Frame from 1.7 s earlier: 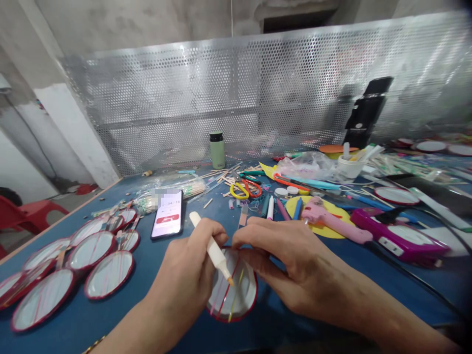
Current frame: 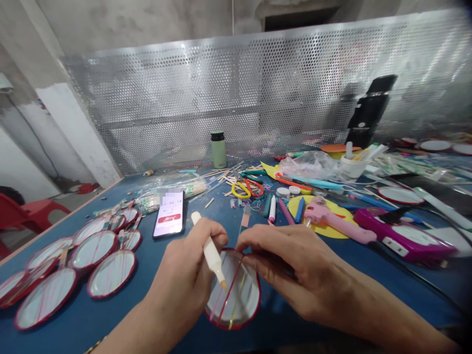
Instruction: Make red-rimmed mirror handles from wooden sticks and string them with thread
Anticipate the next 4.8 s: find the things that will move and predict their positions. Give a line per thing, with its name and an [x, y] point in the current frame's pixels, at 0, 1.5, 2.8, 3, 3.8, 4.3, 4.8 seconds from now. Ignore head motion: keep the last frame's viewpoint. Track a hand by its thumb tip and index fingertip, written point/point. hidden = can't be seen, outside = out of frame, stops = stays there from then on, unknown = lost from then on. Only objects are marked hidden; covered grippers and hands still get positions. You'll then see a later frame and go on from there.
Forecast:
cream marker with orange tip: [209, 251] [207, 244] [194, 228] [194, 227] [212, 233] [201, 220] [200, 222]
red-rimmed round mirror with wooden stick handle: [233, 289] [232, 275] [219, 253] [219, 253] [238, 260] [226, 247] [225, 248]
left hand: [215, 245]/[222, 250] [213, 235]/[218, 243] [189, 232]/[200, 228] [190, 230]/[202, 228] [217, 228]/[222, 233] [201, 219]/[210, 223] [200, 223]/[209, 225]
right hand: [251, 262]/[240, 258] [252, 248]/[240, 251] [236, 276]/[237, 290] [234, 277]/[236, 287] [247, 250]/[250, 267] [243, 280]/[237, 288] [230, 277]/[226, 288]

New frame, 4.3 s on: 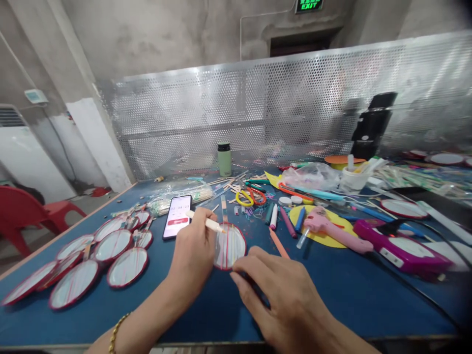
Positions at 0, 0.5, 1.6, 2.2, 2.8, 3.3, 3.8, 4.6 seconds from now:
cream marker with orange tip: [206, 222] [206, 224] [206, 224] [207, 226] [209, 227] [207, 225] [209, 227] [216, 231]
red-rimmed round mirror with wooden stick handle: [228, 247] [226, 248] [226, 250] [227, 253] [228, 254] [226, 252] [227, 257] [232, 263]
left hand: [207, 222]/[214, 226] [206, 225]/[214, 227] [205, 224]/[212, 227] [206, 227]/[214, 230] [209, 227]/[216, 232] [207, 225]/[214, 230] [211, 225]/[217, 232] [217, 226]/[220, 237]
right hand: [241, 275]/[236, 282] [230, 273]/[227, 282] [235, 279]/[227, 273] [228, 284]/[227, 303] [236, 288]/[234, 309] [246, 280]/[234, 279] [237, 296]/[224, 299] [249, 320]/[231, 305]

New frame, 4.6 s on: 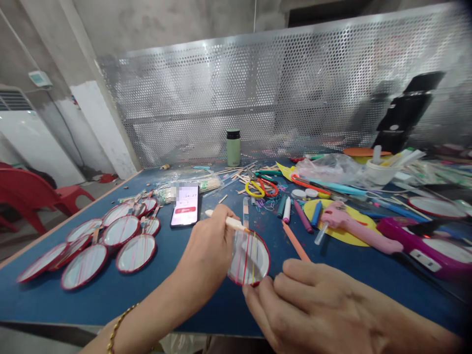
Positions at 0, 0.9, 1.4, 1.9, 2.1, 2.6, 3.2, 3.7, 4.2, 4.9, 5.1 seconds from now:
cream marker with orange tip: [229, 222] [216, 212] [217, 216] stops
red-rimmed round mirror with wooden stick handle: [248, 258] [242, 241] [242, 243] [241, 244] [242, 245] [242, 244] [242, 245] [243, 247] [242, 248] [241, 239] [243, 240]
left hand: [230, 218]/[234, 229] [219, 212]/[225, 220] [220, 213]/[225, 220] [218, 213]/[222, 217] [219, 214]/[223, 218] [218, 213]/[222, 218] [219, 212]/[222, 218] [219, 213]/[223, 219] [220, 213]/[223, 220] [214, 211]/[218, 213] [216, 212]/[219, 213]
right hand: [270, 322]/[246, 301] [256, 275]/[270, 221] [248, 265]/[261, 226] [248, 264]/[259, 226] [247, 265]/[260, 227] [248, 266]/[259, 228] [258, 270]/[257, 227] [260, 271]/[254, 229] [261, 269]/[255, 230] [241, 266]/[257, 225] [236, 259]/[258, 221]

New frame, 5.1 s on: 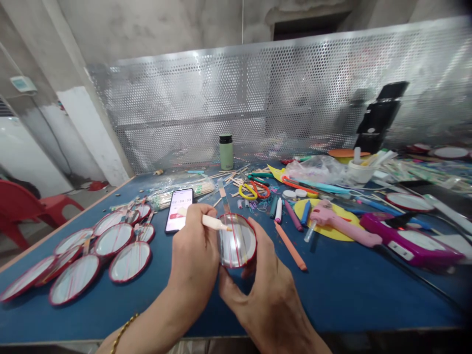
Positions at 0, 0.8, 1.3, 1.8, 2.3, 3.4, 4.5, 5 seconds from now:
cream marker with orange tip: [207, 220] [214, 220] [222, 223] [228, 227] [230, 229] [232, 229] [219, 225] [202, 231]
red-rimmed round mirror with wooden stick handle: [236, 241] [234, 243] [240, 250] [242, 255] [241, 255] [241, 262] [239, 254] [244, 253]
left hand: [210, 215]/[212, 216] [213, 218]/[219, 219] [223, 222]/[229, 227] [230, 232]/[232, 234] [228, 234]/[230, 235] [228, 233]/[232, 234] [220, 223]/[226, 226] [209, 209]/[216, 214]
right hand: [230, 260]/[249, 221] [234, 270]/[227, 272] [242, 274]/[234, 284] [250, 281]/[241, 300] [240, 293]/[243, 318] [243, 299]/[246, 323] [257, 289]/[241, 282] [243, 302]/[218, 292]

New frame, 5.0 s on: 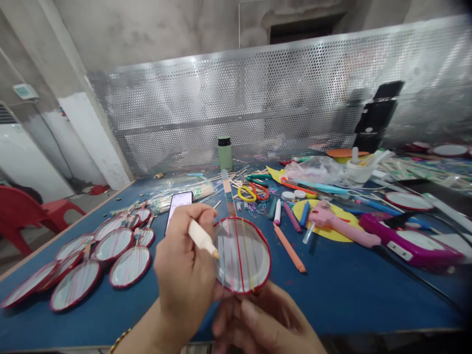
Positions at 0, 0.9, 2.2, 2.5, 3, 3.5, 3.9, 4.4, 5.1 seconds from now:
cream marker with orange tip: [199, 235] [213, 238] [214, 249] [224, 254] [226, 260] [218, 252] [228, 263] [232, 266] [229, 269]
red-rimmed round mirror with wooden stick handle: [240, 256] [247, 258] [253, 270] [265, 287] [271, 296] [263, 283] [271, 292] [276, 297] [275, 295]
left hand: [205, 213]/[213, 218] [216, 224]/[223, 228] [222, 229]/[229, 234] [234, 234]/[242, 243] [237, 234]/[245, 247] [230, 229]/[239, 238] [237, 237]/[247, 247] stops
right hand: [239, 305]/[215, 295] [245, 291]/[235, 291] [249, 291]/[230, 308] [259, 304]/[240, 318] [239, 317]/[247, 318] [251, 300]/[238, 326] [252, 314]/[241, 327] [239, 324]/[254, 313] [257, 318]/[255, 339]

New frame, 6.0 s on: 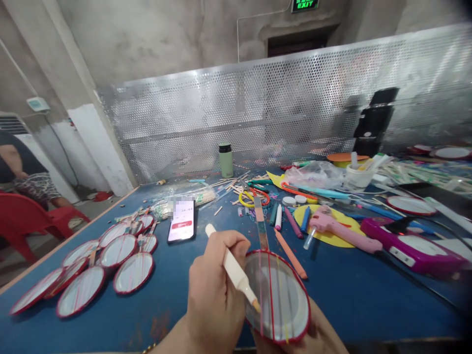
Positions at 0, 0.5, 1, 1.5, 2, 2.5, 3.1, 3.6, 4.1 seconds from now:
cream marker with orange tip: [233, 267] [243, 256] [238, 236] [228, 232] [222, 225] [229, 233] [230, 240] [218, 236] [253, 252]
red-rimmed round mirror with wooden stick handle: [274, 296] [276, 279] [255, 265] [244, 258] [239, 249] [245, 261] [244, 266] [253, 260] [287, 291]
left hand: [240, 241]/[248, 252] [242, 235]/[250, 241] [237, 234]/[244, 238] [230, 233]/[235, 235] [224, 225]/[229, 228] [229, 234]/[236, 239] [226, 243]/[233, 242] [228, 223]/[235, 231] [257, 239]/[263, 245]

